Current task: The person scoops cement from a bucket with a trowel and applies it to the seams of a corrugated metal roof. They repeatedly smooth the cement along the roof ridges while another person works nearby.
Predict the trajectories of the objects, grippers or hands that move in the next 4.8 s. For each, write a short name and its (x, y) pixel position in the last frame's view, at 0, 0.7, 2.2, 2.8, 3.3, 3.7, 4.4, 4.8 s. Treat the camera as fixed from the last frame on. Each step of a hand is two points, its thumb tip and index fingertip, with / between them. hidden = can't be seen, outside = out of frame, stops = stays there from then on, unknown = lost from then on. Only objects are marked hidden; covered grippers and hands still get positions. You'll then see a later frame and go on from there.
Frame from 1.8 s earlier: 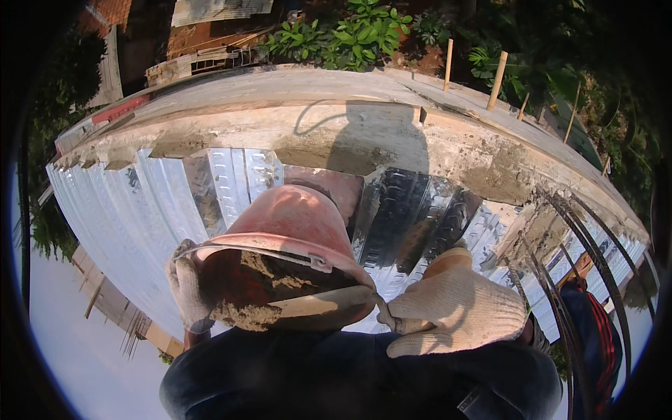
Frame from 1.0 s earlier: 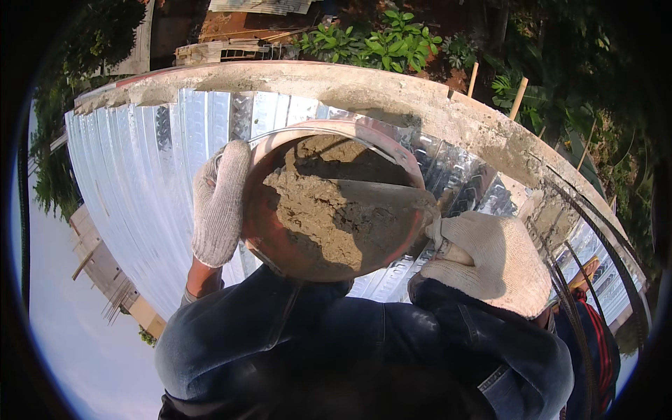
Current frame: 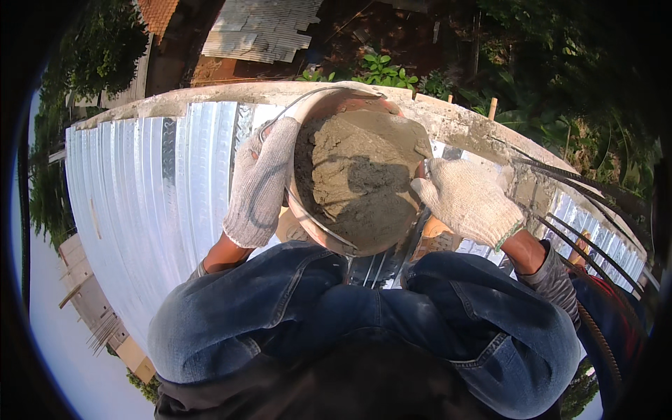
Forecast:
pink cement bucket: (355, 171) (367, 181) (267, 167) (270, 168) (260, 160) (269, 170) (312, 150) (323, 157)
trowel with wooden handle: (423, 166) (414, 158) (361, 146) (299, 128) (375, 210) (367, 145) (509, 150) (358, 159)
left hand: (281, 133)/(292, 126) (260, 122)/(275, 120) (311, 64)/(316, 77) (298, 72)/(306, 88) (290, 80)/(297, 84) (287, 74)/(297, 90) (279, 77)/(295, 89) (281, 77)/(299, 90)
right hand: (418, 189)/(437, 185) (428, 226)/(441, 206) (306, 159)/(312, 106) (298, 180)/(309, 136) (368, 195)/(342, 126) (304, 173)/(302, 134) (420, 153)/(406, 124) (333, 197)/(338, 154)

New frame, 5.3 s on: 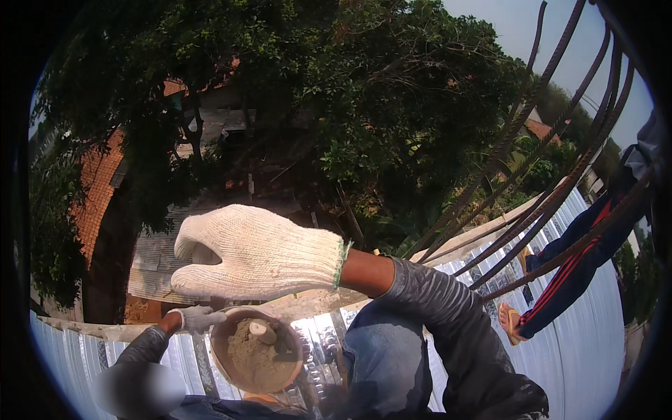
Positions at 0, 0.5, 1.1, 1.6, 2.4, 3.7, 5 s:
left hand: (224, 319)/(209, 326) (222, 285)/(214, 281) (210, 280)/(202, 270) (214, 284)/(207, 271) (202, 278)/(195, 274) (208, 280)/(198, 269) (214, 279)/(206, 268)
right hand: (185, 286)/(200, 255) (318, 298)/(325, 282) (313, 314)/(318, 300) (301, 319)/(313, 299) (295, 346)/(298, 330) (296, 366)/(308, 363) (328, 390)/(321, 381)

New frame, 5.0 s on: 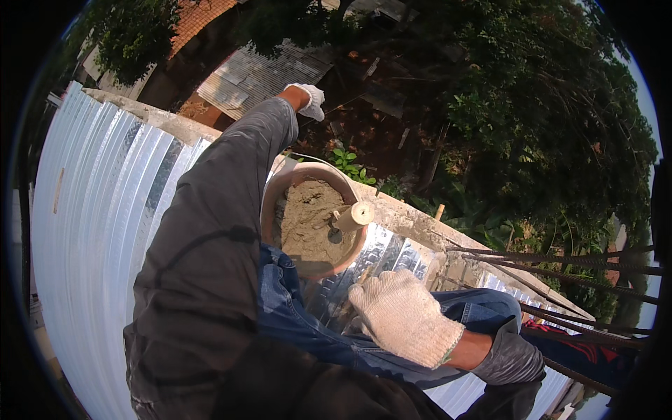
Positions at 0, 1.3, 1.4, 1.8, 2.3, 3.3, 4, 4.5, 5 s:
left hand: (320, 120)/(317, 104) (367, 92)/(355, 84) (444, 87)/(430, 86) (508, 266)/(523, 262) (581, 377)/(585, 351) (557, 278)/(551, 264) (592, 368)/(602, 359) (335, 75)/(325, 67) (288, 96)/(279, 90)
right hand: (369, 318)/(370, 304) (441, 205)/(441, 198) (475, 182)/(475, 180) (452, 183)/(452, 177) (421, 177)/(419, 170) (392, 176)/(388, 170) (366, 190)/(366, 180) (411, 198)/(415, 191) (406, 199)/(413, 190)

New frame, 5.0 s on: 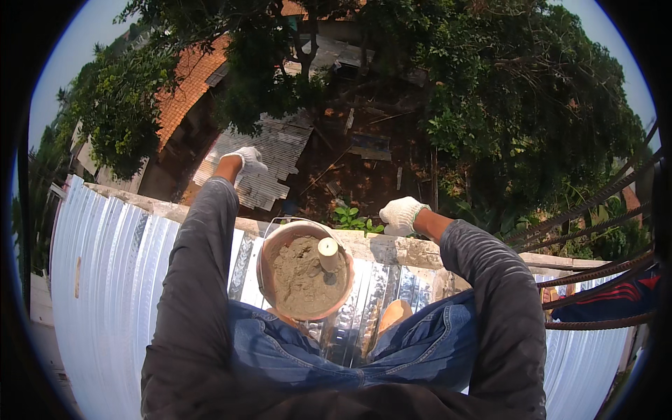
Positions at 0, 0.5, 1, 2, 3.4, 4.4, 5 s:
left hand: (263, 171)/(256, 168) (269, 168)/(260, 163) (269, 167)/(261, 164) (269, 166)/(261, 161) (271, 164)/(263, 160) (269, 165)/(263, 159) (280, 187)/(269, 190)
right hand: (387, 231)/(392, 221) (374, 263)/(378, 255) (373, 260)/(381, 252) (376, 259)/(384, 251) (382, 261)/(385, 251) (385, 263)/(385, 256) (373, 257)/(376, 252)

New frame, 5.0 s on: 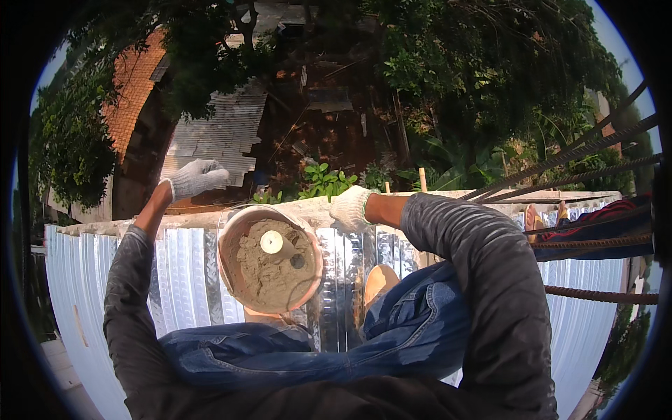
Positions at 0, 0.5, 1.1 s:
left hand: (226, 175)/(218, 180) (236, 217)/(229, 220) (239, 288)/(237, 307)
right hand: (346, 226)/(348, 218) (331, 203)/(331, 198) (445, 325)/(439, 331)

